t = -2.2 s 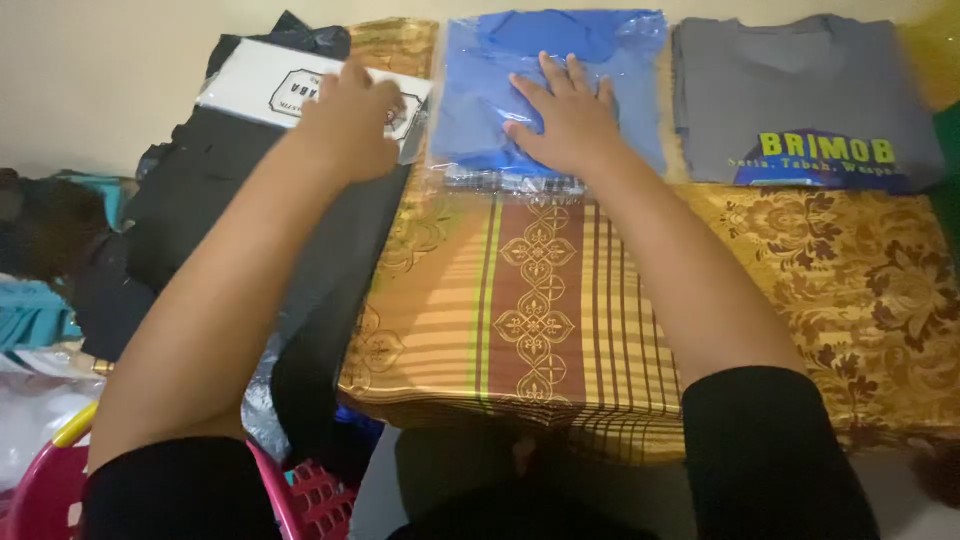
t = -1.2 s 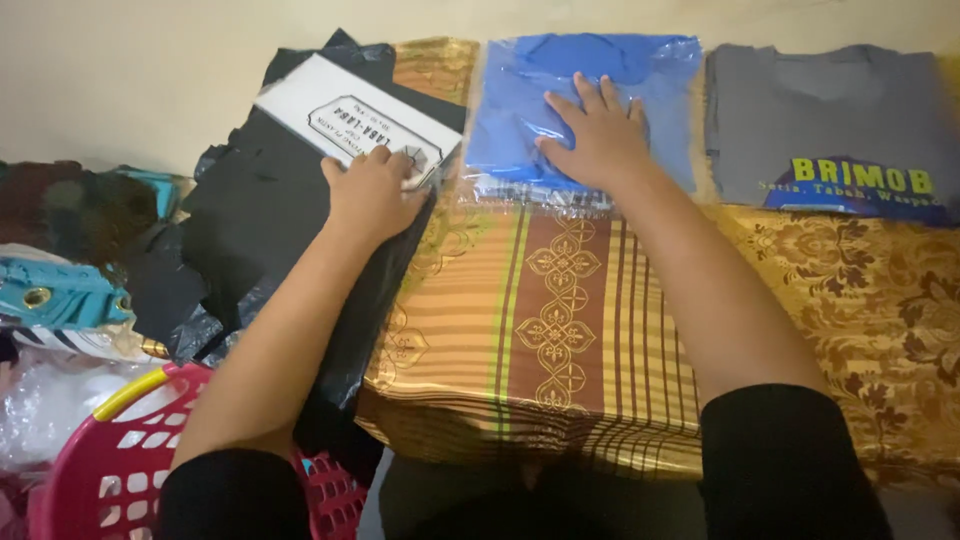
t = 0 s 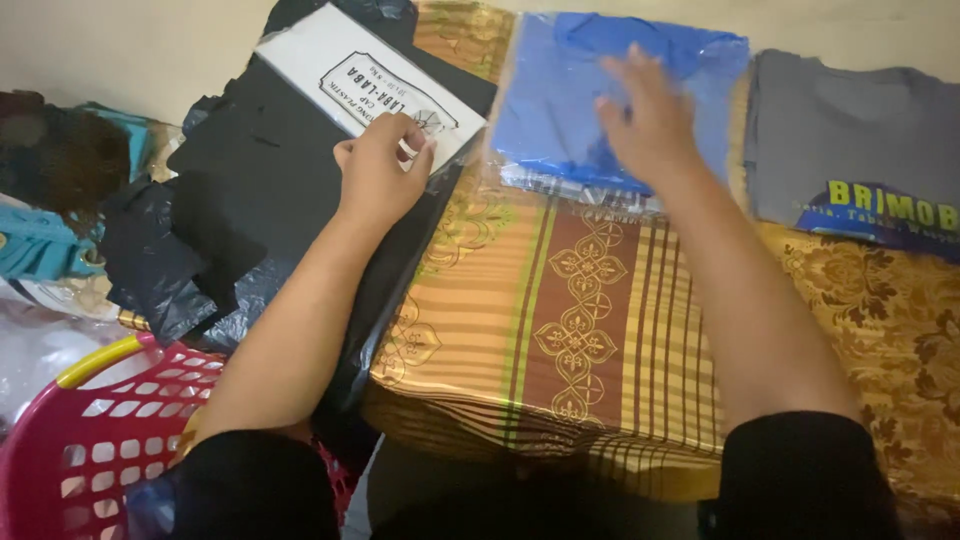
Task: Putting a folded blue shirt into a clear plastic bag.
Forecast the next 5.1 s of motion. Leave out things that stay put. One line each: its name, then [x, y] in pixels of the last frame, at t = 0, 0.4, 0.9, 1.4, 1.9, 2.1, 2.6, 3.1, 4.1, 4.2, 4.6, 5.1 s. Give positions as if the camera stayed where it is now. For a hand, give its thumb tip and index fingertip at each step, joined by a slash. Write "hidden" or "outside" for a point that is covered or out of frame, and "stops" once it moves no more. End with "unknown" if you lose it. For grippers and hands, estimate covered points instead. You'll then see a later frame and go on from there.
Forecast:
clear plastic bag: hidden hidden hidden hidden hidden hidden hidden hidden [440, 159] [443, 162] [475, 143] [629, 142]
left hand: [427, 150]/[420, 151] [430, 154]/[423, 151] [431, 150]/[421, 153] [427, 158]/[422, 155] [429, 153]/[425, 150] [432, 155]/[425, 151] [441, 182]/[431, 146] [447, 169]/[430, 134] [418, 170]/[408, 120] [420, 170]/[407, 122] [488, 187]/[427, 115] [435, 172]/[426, 118]
right hand: [602, 102]/[602, 58] [476, 164]/[462, 163] [455, 172]/[455, 168] [454, 168]/[448, 154] [457, 167]/[455, 159] [458, 170]/[458, 166] [450, 151]/[449, 141] [451, 155]/[440, 138] [481, 168]/[476, 161] [482, 171]/[480, 165] [543, 116]/[534, 95] [604, 86]/[611, 73]

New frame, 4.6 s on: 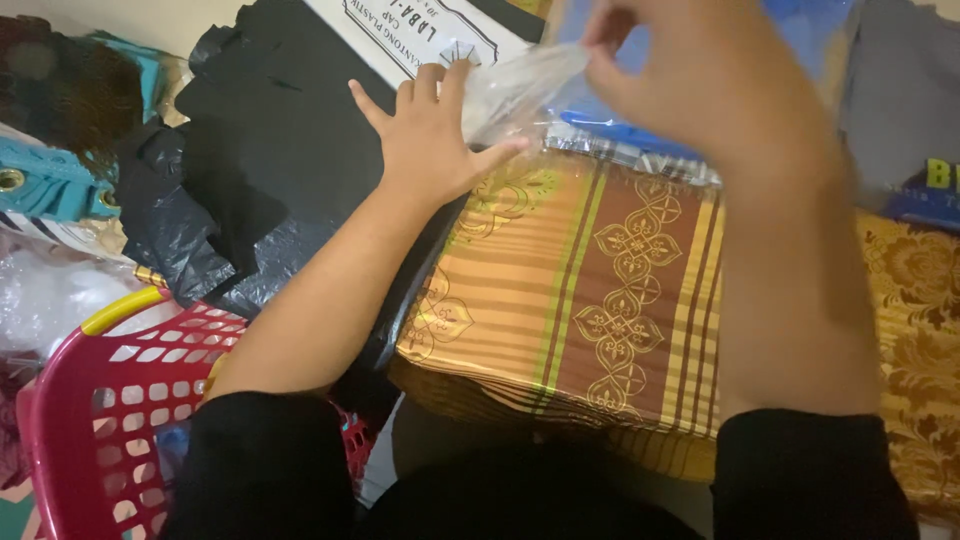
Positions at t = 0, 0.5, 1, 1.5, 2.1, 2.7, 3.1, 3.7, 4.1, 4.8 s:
white Laba-Laba pack of plastic bags: [411, 23] [418, 25] [404, 16] [451, 27] stops
clear plastic bag: [522, 90] [705, 96] [832, 166] [843, 205] [820, 146] [732, 123] [723, 120] [700, 123] outside outside
left hand: [529, 143]/[466, 57] [469, 123]/[463, 61] [486, 144]/[455, 88] [533, 189]/[533, 114] [805, 208]/outside outside outside outside outside outside
right hand: [605, 60]/[597, 33] [684, 24]/[695, 8] [707, 59]/[717, 50] outside outside outside outside [919, 70]/[894, 47] outside unknown

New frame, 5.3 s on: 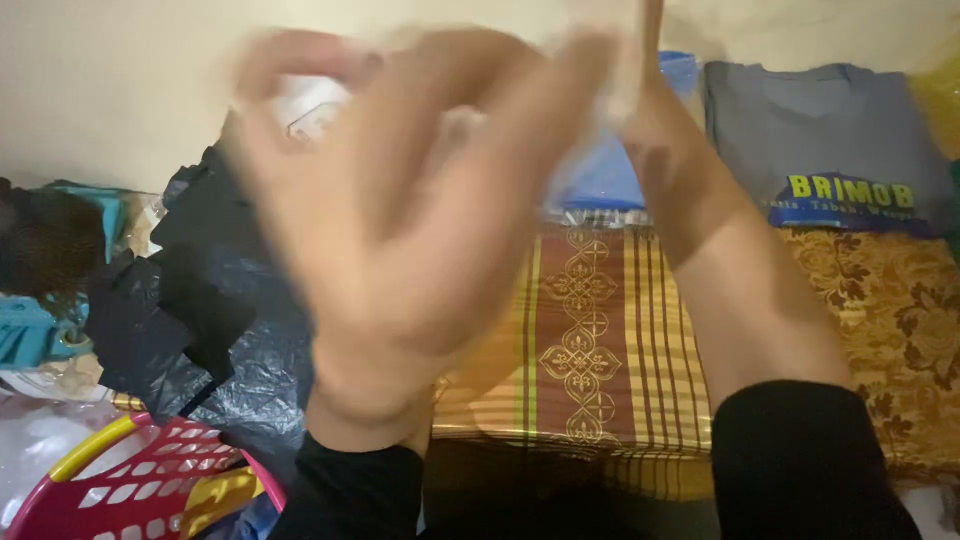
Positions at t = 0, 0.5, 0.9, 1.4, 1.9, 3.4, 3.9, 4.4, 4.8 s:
clear plastic bag: [618, 75] [564, 139] [525, 152] [532, 168] [595, 175] [659, 180] [634, 212] [614, 239] [583, 283]
left hand: [510, 113]/[509, 91] [694, 234]/[702, 208] [663, 194]/[678, 171] [682, 242]/[678, 199] [543, 188]/[555, 178] [441, 50]/[435, 47] unknown
right hand: [563, 37]/[566, 1] [709, 128]/[714, 55] [645, 275]/[679, 108] [675, 206]/[681, 192] [726, 173]/[733, 165] unknown

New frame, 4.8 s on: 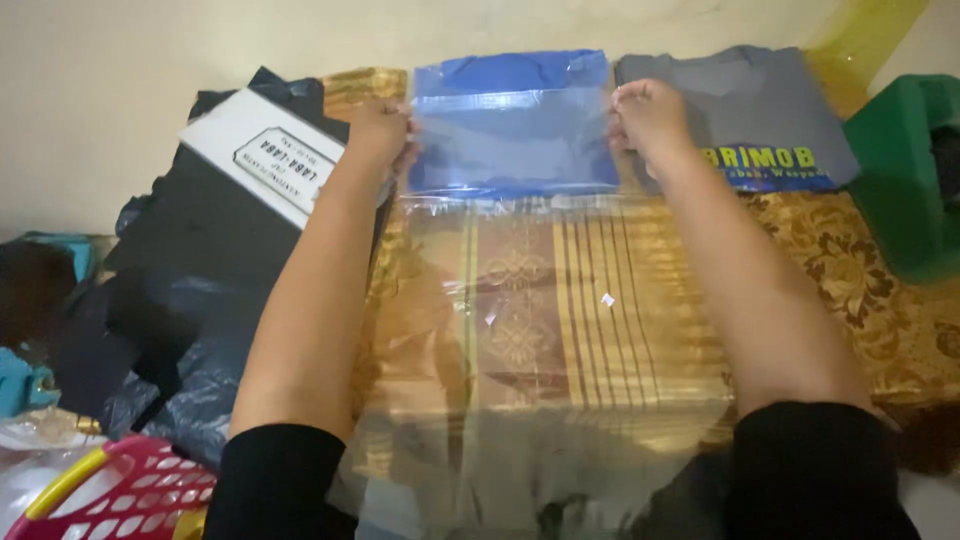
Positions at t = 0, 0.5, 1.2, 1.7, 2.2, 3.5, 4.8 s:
left hand: [397, 117]/[409, 111] [417, 114]/[413, 118] [416, 123]/[412, 144] [405, 122]/[413, 148] [414, 127]/[407, 144] [424, 140]/[420, 146] [435, 149]/[436, 147]
right hand: [621, 100]/[616, 95] [597, 115]/[597, 112] [605, 116]/[597, 133] [614, 109]/[601, 141] [602, 121]/[595, 126] [597, 132]/[587, 125] [588, 134]/[587, 134]

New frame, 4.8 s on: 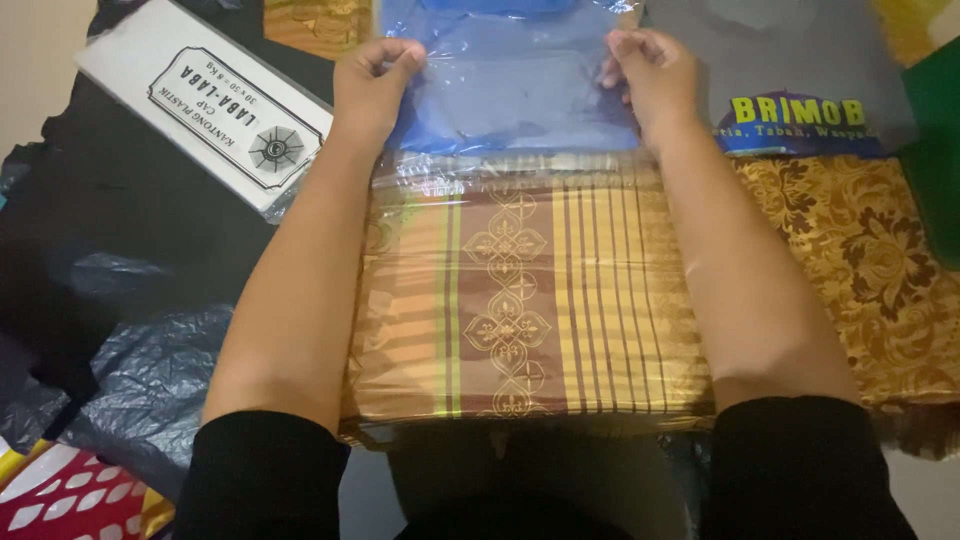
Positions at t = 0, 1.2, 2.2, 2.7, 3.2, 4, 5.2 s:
left hand: [419, 57]/[419, 54] [414, 50]/[421, 56] [417, 54]/[421, 50] [419, 56]/[418, 36] [418, 52]/[422, 59] [407, 41]/[416, 77] [415, 41]/[414, 89]
right hand: [614, 41]/[612, 40] [622, 38]/[611, 51] [632, 34]/[620, 35] [623, 40]/[616, 37] [627, 38]/[615, 50] [629, 34]/[615, 61] [634, 35]/[621, 75]

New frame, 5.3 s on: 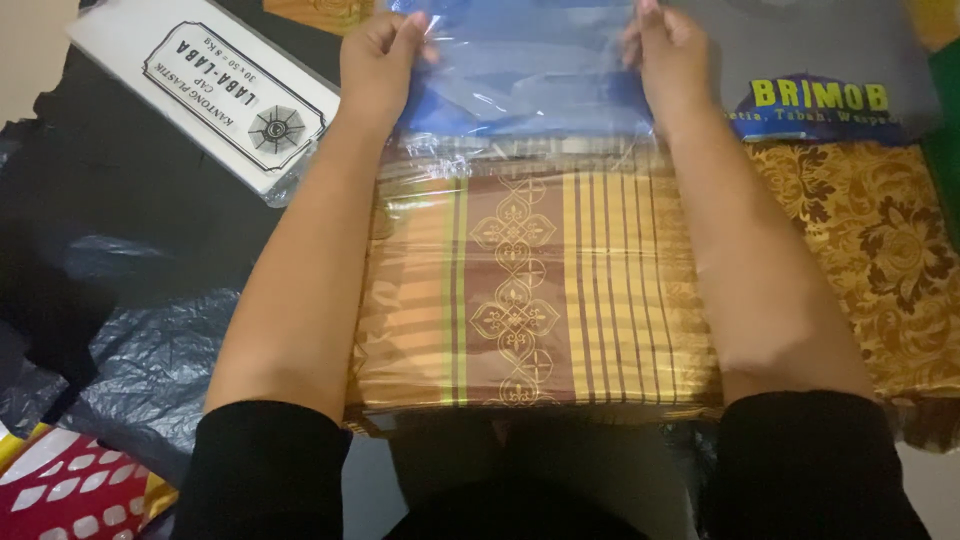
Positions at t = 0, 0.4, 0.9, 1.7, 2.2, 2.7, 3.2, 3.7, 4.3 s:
left hand: [420, 20]/[425, 45] [428, 35]/[428, 29] [433, 44]/[431, 26] [424, 30]/[427, 29] [420, 23]/[425, 25] [420, 23]/[426, 28] [424, 25]/[428, 16] [424, 26]/[426, 24] [426, 28]/[429, 32]
right hand: [646, 10]/[631, 30] [641, 17]/[632, 8] [639, 14]/[635, 14] [636, 13]/[626, 13] [641, 13]/[636, 15] [636, 11]/[628, 26] [636, 14]/[624, 18] [635, 13]/[625, 30] [636, 13]/[627, 34]

